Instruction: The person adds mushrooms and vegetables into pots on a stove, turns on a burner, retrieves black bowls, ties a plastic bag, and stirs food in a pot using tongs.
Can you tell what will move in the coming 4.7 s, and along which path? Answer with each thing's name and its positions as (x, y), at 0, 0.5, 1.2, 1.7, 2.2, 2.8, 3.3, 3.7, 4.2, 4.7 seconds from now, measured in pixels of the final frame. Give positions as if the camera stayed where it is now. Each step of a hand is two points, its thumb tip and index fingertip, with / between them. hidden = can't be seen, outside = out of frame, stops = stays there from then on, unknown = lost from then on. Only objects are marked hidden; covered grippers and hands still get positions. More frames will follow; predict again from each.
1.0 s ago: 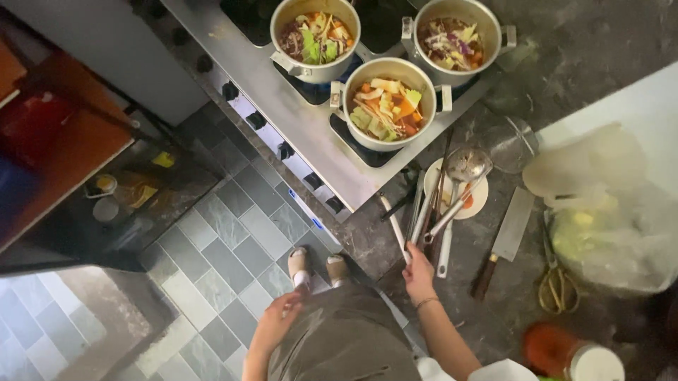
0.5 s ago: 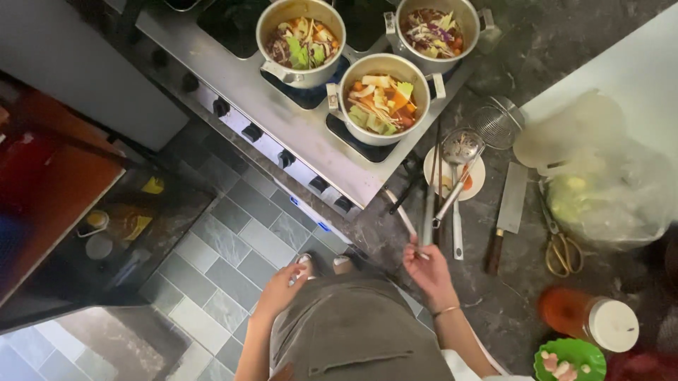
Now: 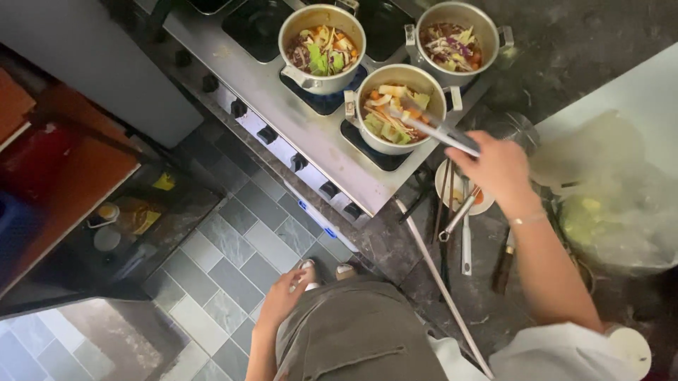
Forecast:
metal tongs with dark grip: (434, 128) (442, 103) (429, 111) (430, 117) (421, 110) (422, 122) (411, 123) (422, 134) (425, 122) (445, 143)
left hand: (306, 281)/(303, 270) (298, 286)/(295, 277) (298, 271)/(297, 262) (286, 269)/(288, 259) (290, 270)/(291, 260) (286, 284)/(285, 272) (286, 282)/(285, 271) (288, 277)/(287, 266) (275, 267)/(276, 257) (261, 252)/(263, 243)
right hand: (451, 154)/(466, 141) (448, 118)/(461, 107) (431, 124)/(439, 110) (432, 133)/(443, 118) (422, 123)/(432, 119) (425, 134)/(440, 124) (413, 137)/(427, 127) (424, 145)/(435, 132) (428, 133)/(444, 122) (456, 153)/(475, 141)

